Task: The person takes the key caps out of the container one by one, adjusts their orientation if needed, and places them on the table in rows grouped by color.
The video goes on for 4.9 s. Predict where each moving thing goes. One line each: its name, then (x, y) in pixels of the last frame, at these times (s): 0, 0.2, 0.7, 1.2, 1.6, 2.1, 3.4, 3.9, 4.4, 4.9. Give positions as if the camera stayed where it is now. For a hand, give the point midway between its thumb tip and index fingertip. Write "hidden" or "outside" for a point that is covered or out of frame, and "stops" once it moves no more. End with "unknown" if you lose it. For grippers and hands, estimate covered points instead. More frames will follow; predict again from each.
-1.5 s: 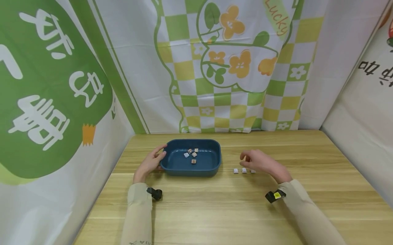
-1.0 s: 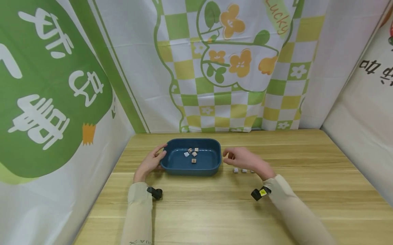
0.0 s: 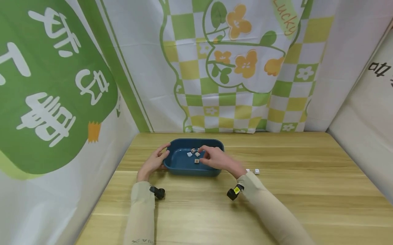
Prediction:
white key cap: (189, 154) (189, 154) (189, 154) (189, 154) (189, 154) (189, 154) (192, 150) (195, 147) (199, 147) (205, 146)
right hand: (193, 155) (191, 155) (185, 155) (183, 153) (181, 152) (182, 153) (186, 150) (188, 147) (194, 147) (198, 147)

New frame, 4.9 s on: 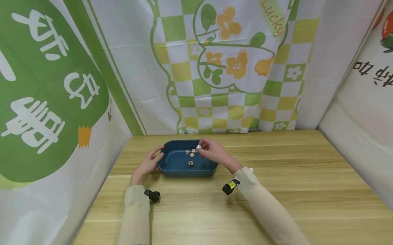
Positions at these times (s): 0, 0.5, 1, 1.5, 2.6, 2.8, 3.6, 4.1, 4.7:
white key cap: (199, 147) (206, 149) (218, 151) (232, 152) (255, 163) (257, 166) (259, 170) stops
right hand: (192, 149) (200, 150) (212, 152) (227, 154) (250, 164) (251, 167) (253, 170) (254, 169) (244, 161)

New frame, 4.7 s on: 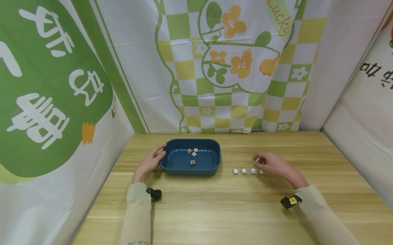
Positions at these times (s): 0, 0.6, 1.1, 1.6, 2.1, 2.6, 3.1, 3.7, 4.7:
right hand: (247, 162) (225, 156) (209, 154) (197, 155) (189, 157) (185, 159) (185, 160) (185, 161) (186, 156)

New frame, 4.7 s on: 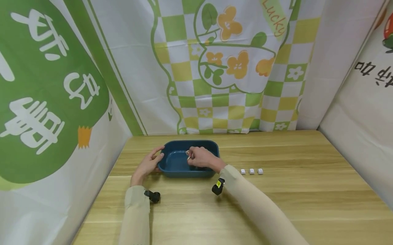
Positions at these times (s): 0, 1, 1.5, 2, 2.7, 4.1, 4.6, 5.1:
beige key cap: (190, 159) (194, 152) (201, 153) (209, 156) (223, 161) (253, 174) (260, 178) (263, 179)
right hand: (184, 158) (188, 152) (195, 154) (203, 157) (218, 163) (248, 175) (253, 178) (256, 178)

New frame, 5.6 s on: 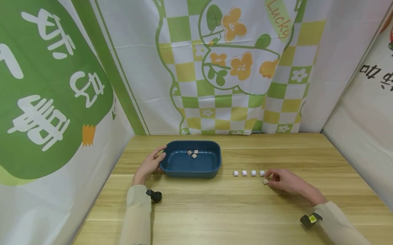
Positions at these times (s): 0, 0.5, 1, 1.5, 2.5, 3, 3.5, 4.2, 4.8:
right hand: (259, 179) (254, 172) (243, 169) (229, 164) (199, 159) (191, 155) (188, 155) stops

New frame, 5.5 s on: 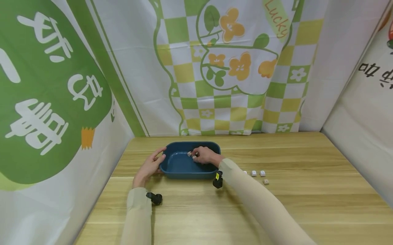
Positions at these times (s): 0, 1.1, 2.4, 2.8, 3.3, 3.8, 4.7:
beige key cap: (194, 157) (196, 155) (215, 157) (223, 160) (231, 166) (239, 171) (252, 176)
right hand: (188, 157) (188, 155) (207, 159) (214, 162) (223, 167) (231, 172) (244, 176)

